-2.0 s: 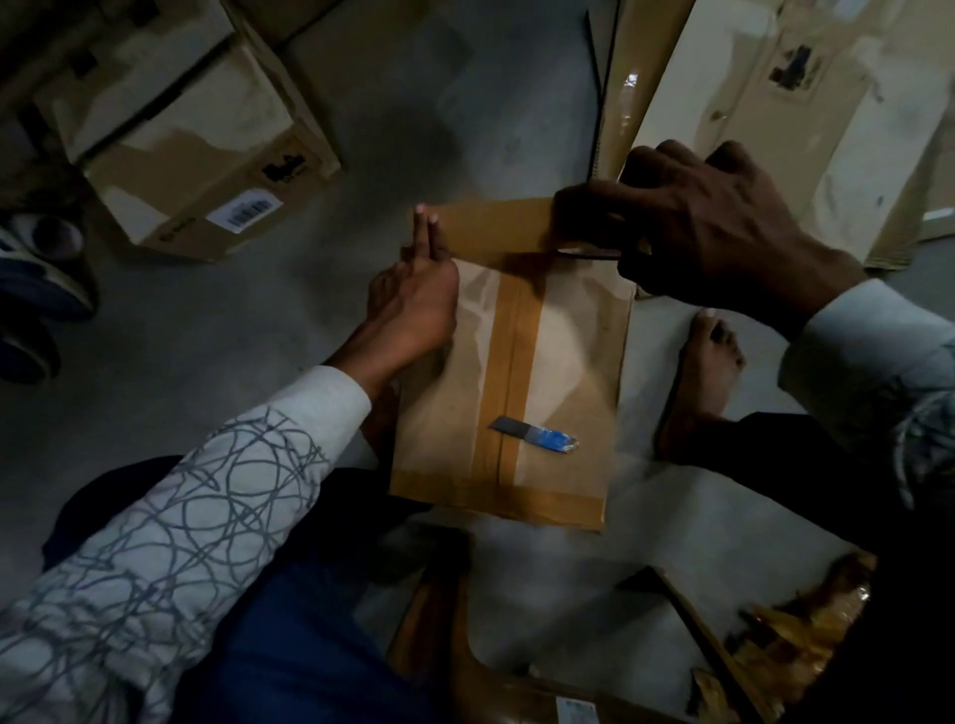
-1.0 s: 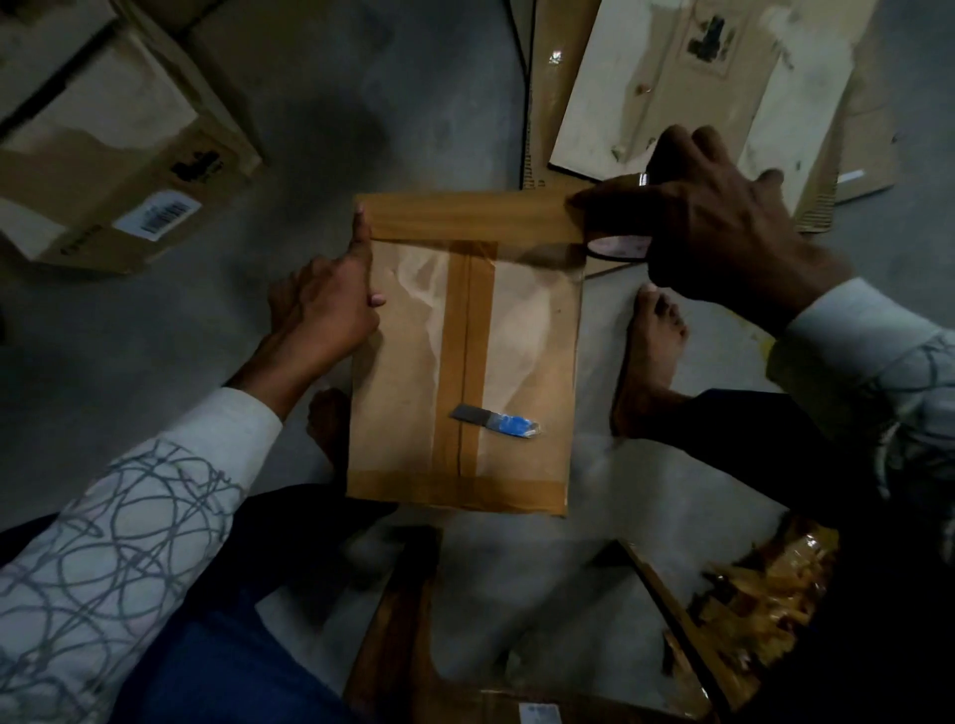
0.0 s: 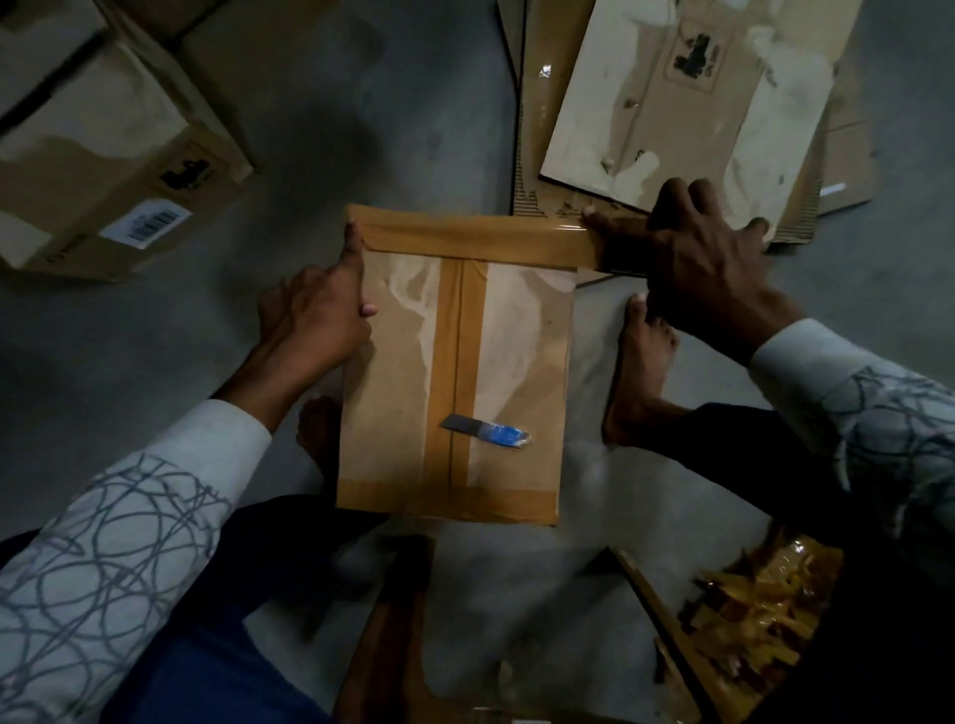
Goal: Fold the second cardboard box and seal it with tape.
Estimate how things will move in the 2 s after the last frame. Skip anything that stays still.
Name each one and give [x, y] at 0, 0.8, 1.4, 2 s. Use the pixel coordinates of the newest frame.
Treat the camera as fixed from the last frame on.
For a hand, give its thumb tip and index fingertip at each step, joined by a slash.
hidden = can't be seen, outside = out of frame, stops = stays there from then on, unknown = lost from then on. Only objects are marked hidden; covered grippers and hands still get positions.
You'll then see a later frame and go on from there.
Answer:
blade with blue handle: [485, 431] [485, 431] [485, 431] [491, 405]
left hand: [370, 298]/[349, 204] [436, 230]/[447, 230] [367, 216]/[389, 242] [384, 324]/[337, 326]
right hand: [642, 269]/[597, 199] [469, 275]/[452, 219] [516, 244]/[517, 258] [506, 395]/[533, 344]

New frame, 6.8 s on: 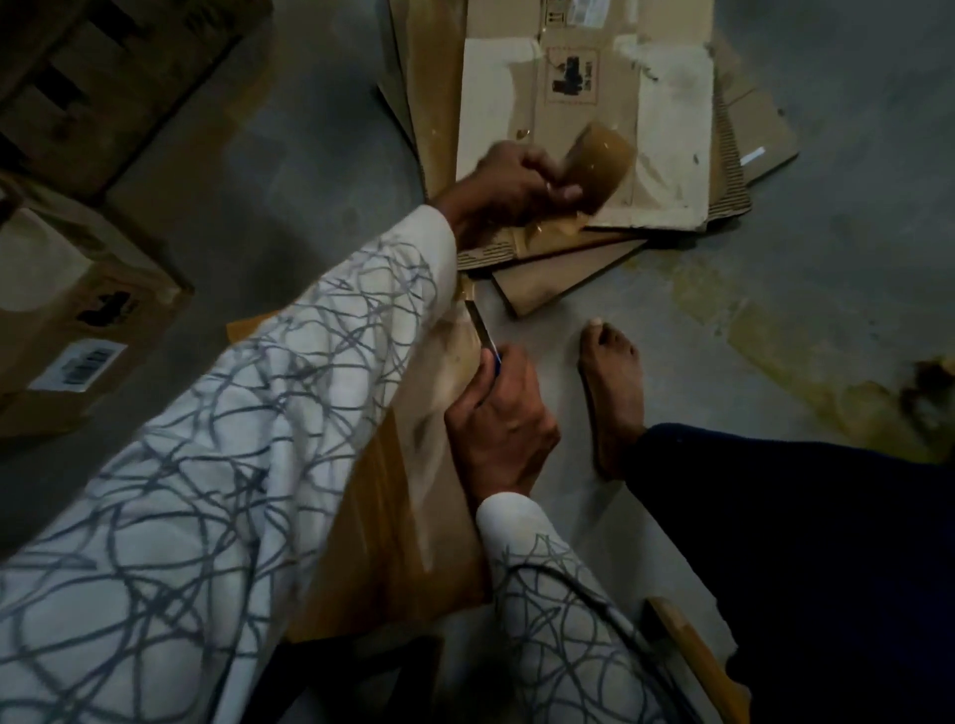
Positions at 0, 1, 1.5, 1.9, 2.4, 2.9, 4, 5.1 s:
brown cardboard box with taped seams: [400, 478] [405, 450] [392, 400] [392, 400] [392, 400] [392, 400] [393, 410] [408, 379]
roll of brown packing tape: [597, 167] [189, 260] [352, 682] outside outside outside outside [218, 645]
blade with blue handle: hidden [457, 228] [475, 425] outside outside outside [584, 626] [562, 537]
left hand: [565, 197]/[562, 187] [225, 291]/[186, 292] outside/[266, 714] outside outside outside outside [348, 623]/[255, 590]

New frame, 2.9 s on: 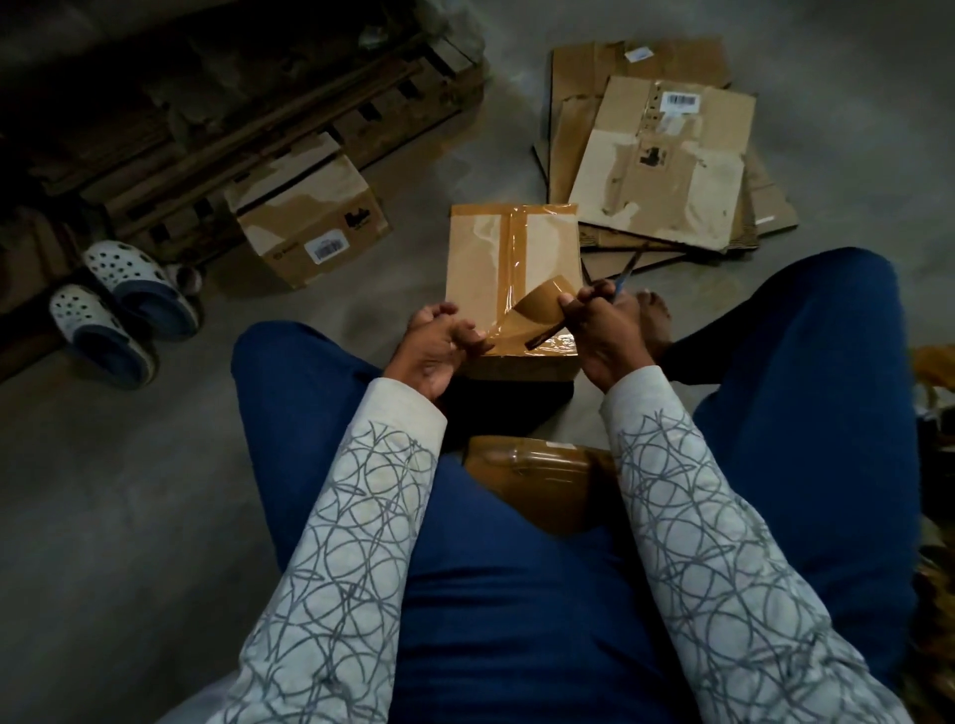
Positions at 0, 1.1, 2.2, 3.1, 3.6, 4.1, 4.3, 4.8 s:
brown cardboard box with taped seams: [512, 293] [509, 293] [513, 297] [515, 305] [522, 333] [519, 289] [490, 158] [510, 254]
roll of brown packing tape: [546, 309] [455, 322] [415, 335] [411, 253] [438, 204] [407, 181] [349, 156] [380, 261]
blade with blue handle: [624, 276] [615, 307] [605, 327] [564, 247] [582, 170] [648, 177] [716, 158] [704, 185]
left hand: [481, 334]/[463, 307] [462, 335]/[461, 321] [484, 339]/[433, 326] [505, 272]/[431, 253] [461, 185]/[446, 206] [427, 202]/[437, 195] [368, 195]/[378, 185] [400, 252]/[431, 258]
right hand: [562, 304]/[587, 291] [563, 325]/[578, 326] [547, 333]/[584, 348] [516, 266]/[577, 260] [546, 184]/[579, 195] [609, 171]/[584, 191] [682, 152]/[645, 154] [618, 242]/[600, 235]

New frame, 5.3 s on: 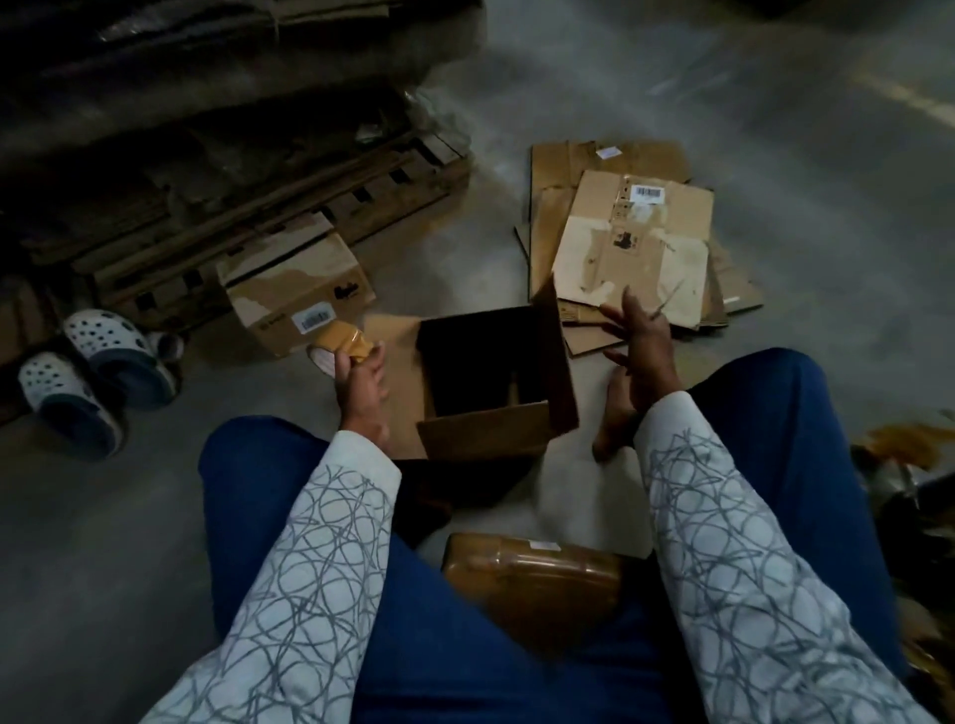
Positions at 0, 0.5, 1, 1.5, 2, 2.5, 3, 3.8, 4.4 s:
brown cardboard box with taped seams: [475, 388] [468, 387] [468, 379] [468, 376] [463, 372] [458, 377] [476, 371] [474, 375] [439, 274]
roll of brown packing tape: [339, 349] [404, 358] [428, 379] [437, 344] [445, 363] [400, 341] [461, 346] [386, 432] [378, 309]
blade with blue handle: [664, 305] [548, 359] [504, 403] [518, 400] [509, 434] [526, 397] [539, 401] [549, 404] [495, 293]
left hand: [386, 354]/[354, 346] [451, 391]/[424, 354] [482, 431]/[445, 386] [477, 391]/[453, 360] [468, 403]/[461, 367] [458, 413]/[424, 366] [489, 408]/[478, 364] [450, 444]/[400, 425] [427, 322]/[395, 313]
right hand: [626, 289]/[622, 299] [510, 372]/[535, 382] [486, 446]/[506, 426] [500, 429]/[512, 414] [497, 453]/[506, 446] [510, 426]/[526, 416] [517, 426]/[534, 419] [509, 429]/[539, 424] [464, 302]/[490, 297]

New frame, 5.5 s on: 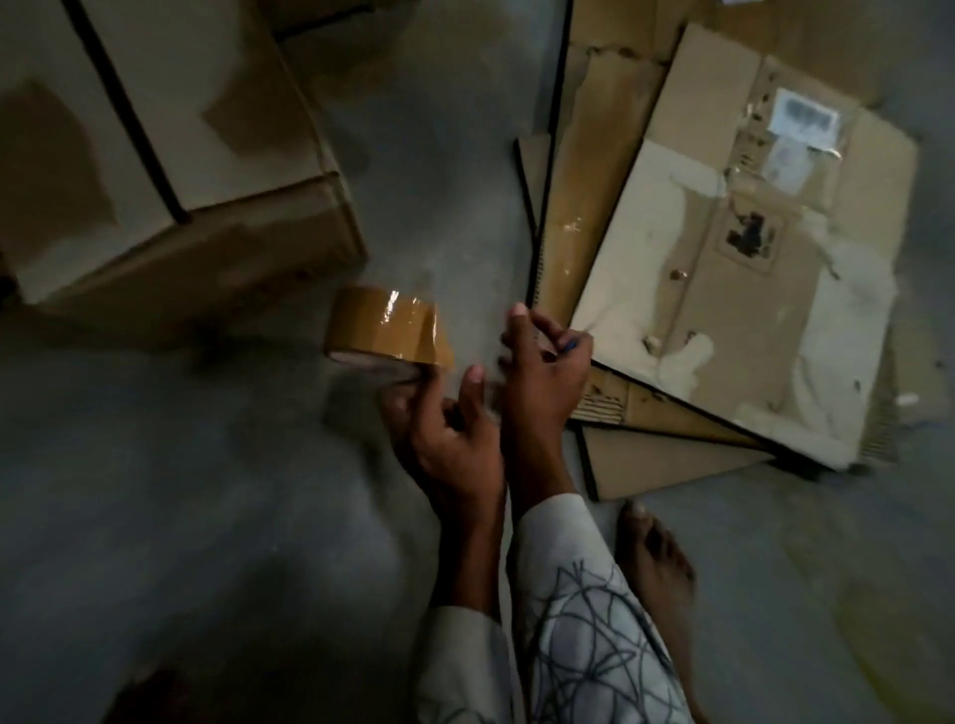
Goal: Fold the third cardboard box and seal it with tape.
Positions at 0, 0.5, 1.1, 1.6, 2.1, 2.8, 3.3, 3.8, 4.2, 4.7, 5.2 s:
roll of brown packing tape: [385, 330] [403, 397] [452, 582] hidden hidden hidden hidden hidden hidden hidden hidden
cardboard box with torn pale patches and barcode label: [754, 246] [751, 327] [746, 508] hidden outside outside outside outside outside outside outside

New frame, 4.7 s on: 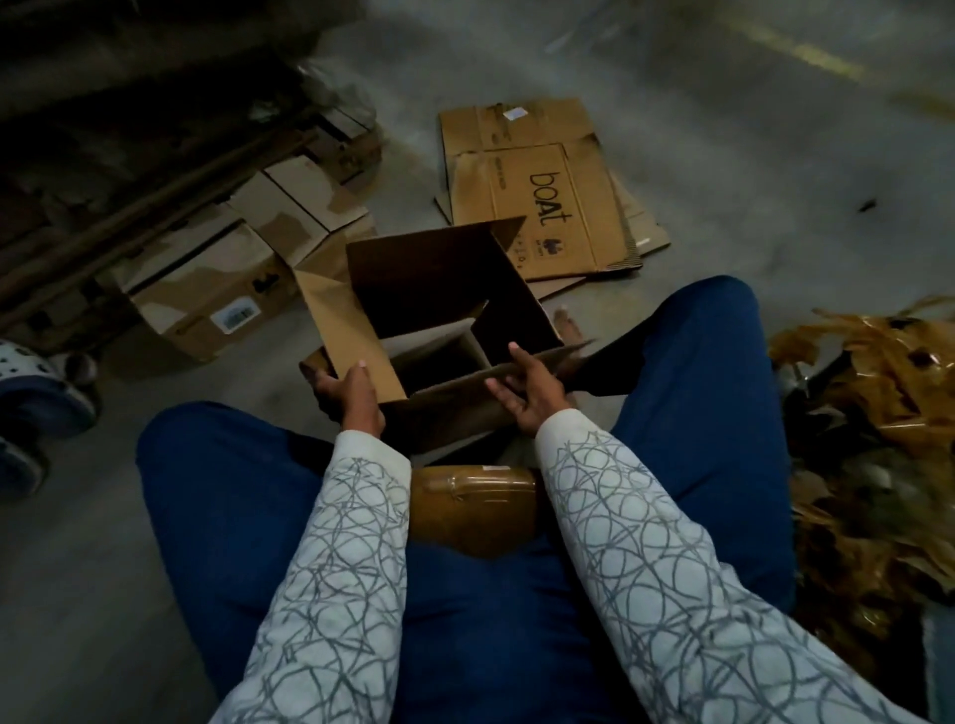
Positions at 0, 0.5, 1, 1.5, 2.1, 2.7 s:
roll of brown packing tape: [318, 370] [293, 408] [288, 385] [368, 361] [305, 334] [349, 372]
blade with blue handle: [582, 349] [523, 282] [495, 318] [488, 336] [472, 327] [485, 343]
cardboard box with torn pale patches and barcode label: [436, 331] [406, 328] [408, 324] [424, 341] stops
left hand: [365, 363]/[323, 360] [335, 396]/[333, 393] [322, 375]/[290, 374] [427, 363]/[400, 379] [394, 371]/[327, 340] [414, 411]/[380, 362]
right hand: [508, 348]/[519, 357] [492, 314]/[516, 303] [495, 360]/[503, 336] [489, 379]/[499, 357] [475, 369]/[483, 344] [484, 374]/[501, 347]

